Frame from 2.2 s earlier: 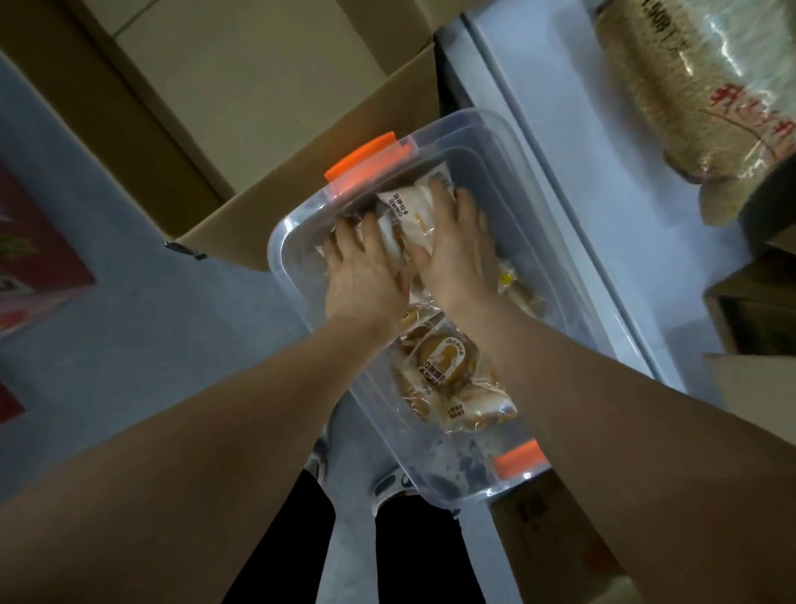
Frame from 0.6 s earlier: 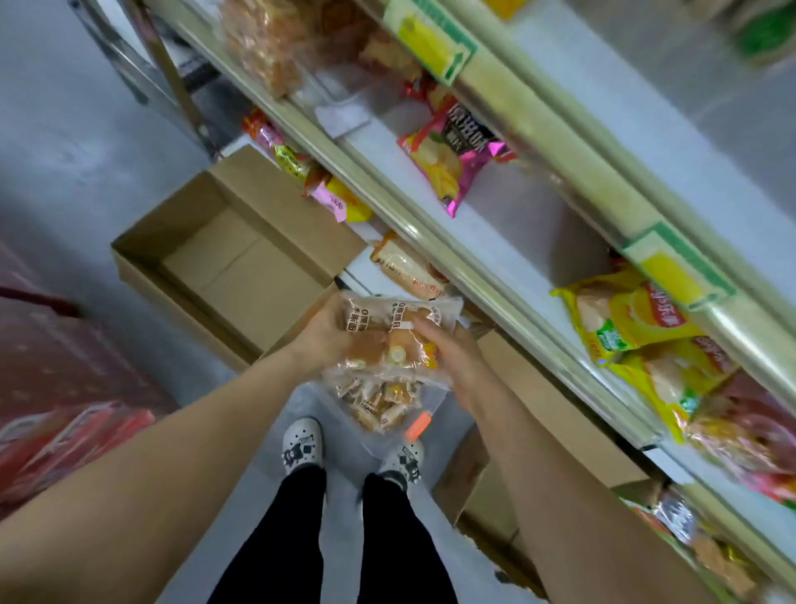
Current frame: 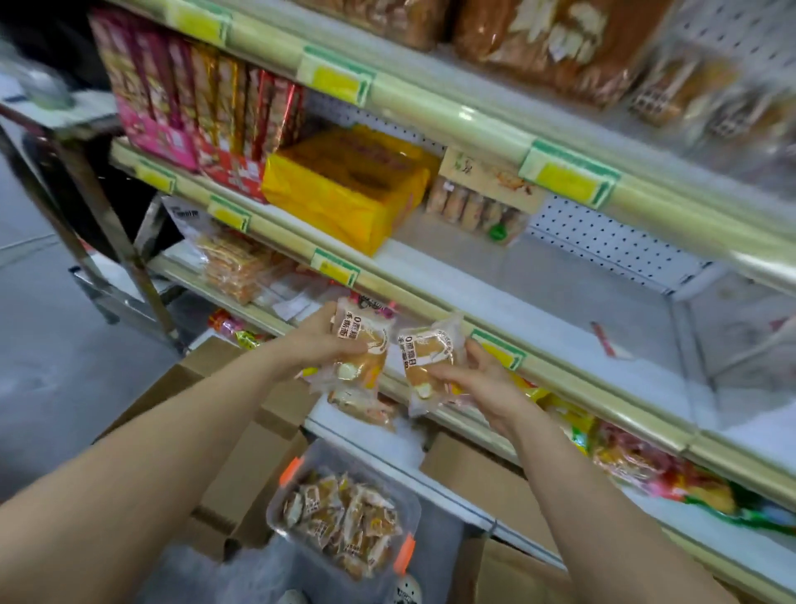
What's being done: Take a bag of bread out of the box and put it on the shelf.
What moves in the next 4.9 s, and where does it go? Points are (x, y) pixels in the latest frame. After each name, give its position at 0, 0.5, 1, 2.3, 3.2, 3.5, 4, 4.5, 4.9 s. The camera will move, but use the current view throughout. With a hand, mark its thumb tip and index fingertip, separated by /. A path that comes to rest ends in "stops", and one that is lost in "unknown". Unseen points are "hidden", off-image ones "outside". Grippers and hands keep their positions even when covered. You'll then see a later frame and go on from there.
small wrapped bread bun: (359, 345) (466, 214) (648, 45) outside outside outside (752, 78) (764, 70) (790, 41)
small wrapped bread bun: (430, 361) (568, 257) outside outside outside outside outside outside outside
left hand: (367, 347)/(358, 320) (466, 221)/(440, 189) (645, 63)/(593, 15) (757, 76)/(722, 39) outside (764, 95)/(793, 58) (690, 121)/(720, 56) (706, 120)/(723, 48) (701, 83)/(709, 37)
right hand: (426, 375)/(436, 350) (562, 296)/(579, 261) (795, 151)/outside (794, 113)/outside outside outside (759, 149)/outside (781, 134)/outside (755, 98)/(782, 25)

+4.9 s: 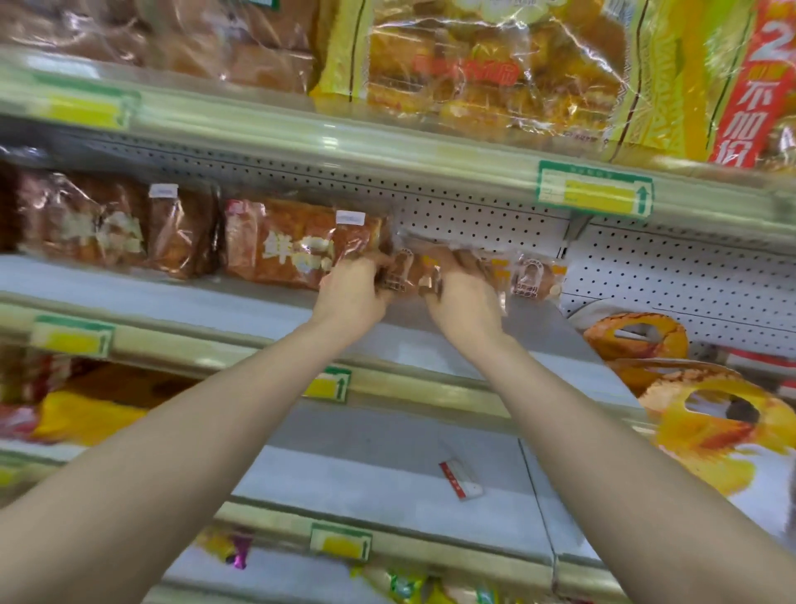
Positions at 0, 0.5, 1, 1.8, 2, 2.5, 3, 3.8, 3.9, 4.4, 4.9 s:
left hand: (390, 289)/(385, 258) (183, 362)/(194, 332) (99, 557)/(116, 530) outside outside outside outside outside outside outside outside
right hand: (431, 292)/(425, 246) (253, 359)/(239, 329) (173, 567)/(154, 553) outside outside outside outside outside outside outside outside

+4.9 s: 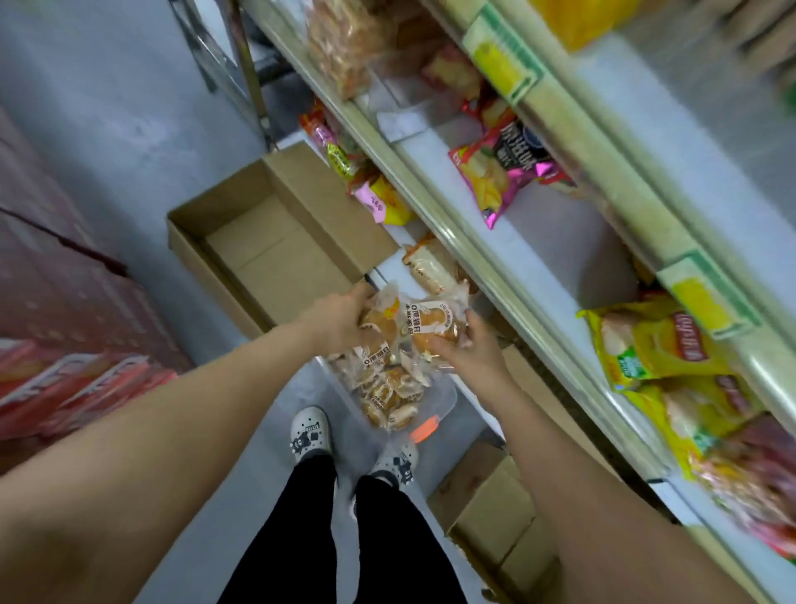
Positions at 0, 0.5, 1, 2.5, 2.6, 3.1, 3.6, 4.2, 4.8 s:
small wrapped bread bun: (381, 315) (445, 227) outside hidden hidden hidden hidden hidden hidden
small wrapped bread bun: (435, 321) (538, 238) outside outside outside outside hidden outside outside
left hand: (385, 334)/(371, 294) (440, 246)/(436, 176) outside unknown
right hand: (422, 340)/(441, 319) (558, 281)/(613, 239) outside unknown

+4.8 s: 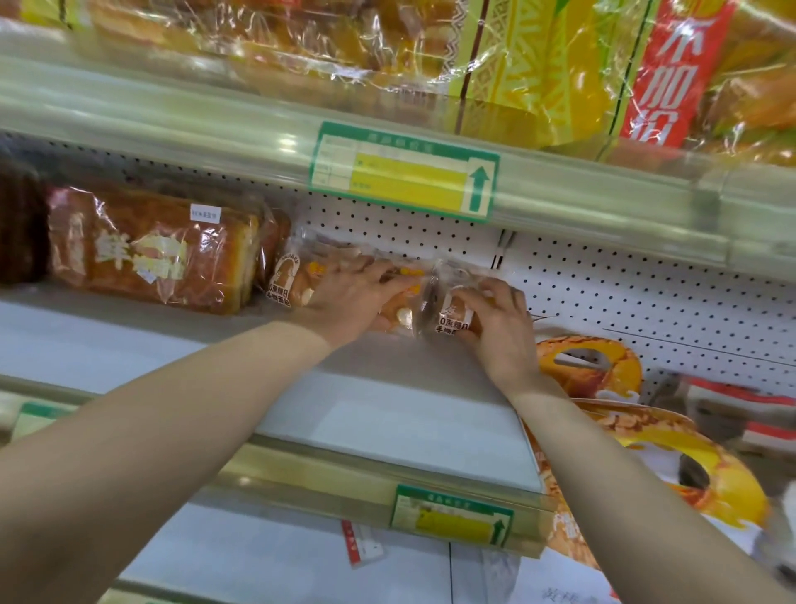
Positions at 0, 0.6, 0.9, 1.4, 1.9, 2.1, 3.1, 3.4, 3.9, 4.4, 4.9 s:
small wrapped bread bun: (398, 301) (399, 298) (361, 302) (349, 312) stops
small wrapped bread bun: (463, 308) (467, 308) (486, 304) stops
left hand: (392, 321)/(417, 267) (404, 325)/(413, 260) (327, 321)/(340, 267) outside outside outside outside outside outside outside outside
right hand: (462, 340)/(455, 293) (462, 321)/(454, 280) (395, 313)/(389, 287) (79, 399)/(65, 382) outside outside outside outside outside outside outside

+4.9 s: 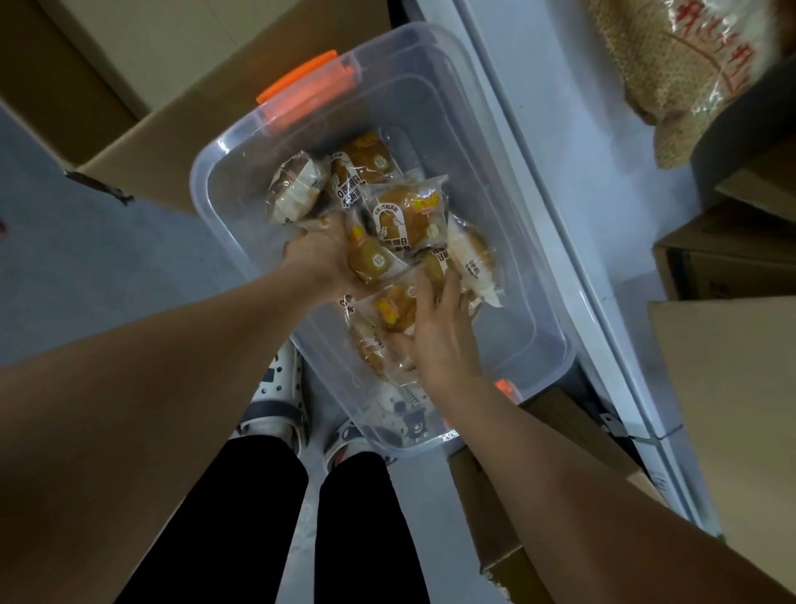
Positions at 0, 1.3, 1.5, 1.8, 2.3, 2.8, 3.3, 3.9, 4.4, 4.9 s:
small wrapped bread bun: (363, 253) (351, 290) hidden hidden hidden hidden hidden hidden hidden hidden
small wrapped bread bun: (404, 303) (532, 383) hidden hidden hidden hidden hidden hidden hidden hidden
left hand: (381, 295)/(344, 223) (420, 286)/(330, 206) unknown
right hand: (391, 330)/(420, 267) (487, 396)/(522, 364) (670, 560)/(702, 501) unknown

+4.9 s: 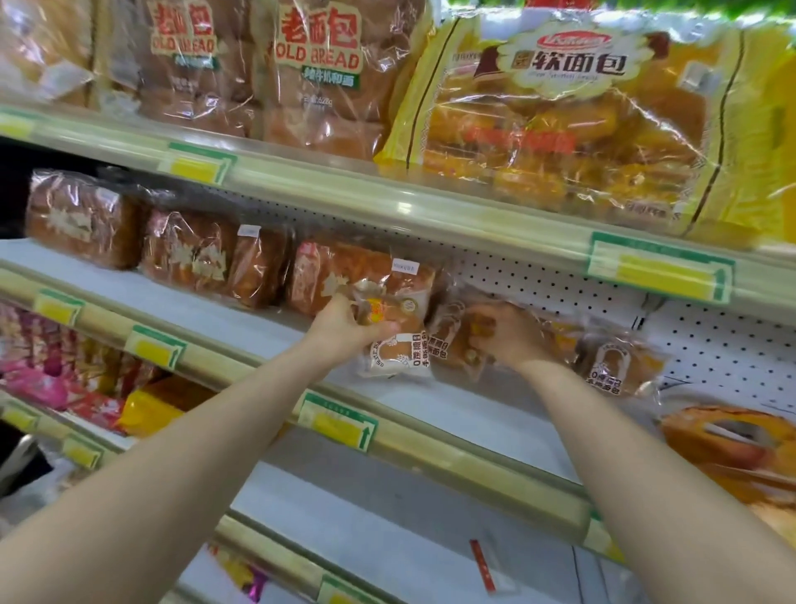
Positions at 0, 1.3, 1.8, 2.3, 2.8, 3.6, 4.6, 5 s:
small wrapped bread bun: (396, 334) (440, 355) (442, 353) (457, 348) (463, 341) (443, 336) hidden hidden
small wrapped bread bun: (470, 334) (522, 361) (511, 360) (527, 347) (542, 347) (542, 347) hidden hidden
left hand: (407, 327)/(371, 305) (426, 357)/(438, 317) (418, 369)/(441, 316) (442, 369)/(454, 315) (448, 367)/(458, 309) (340, 366)/(343, 320) outside outside
right hand: (474, 341)/(455, 314) (507, 366)/(493, 363) (481, 364)/(484, 355) (511, 341)/(505, 325) (463, 362)/(477, 309) (376, 372)/(382, 335) outside outside

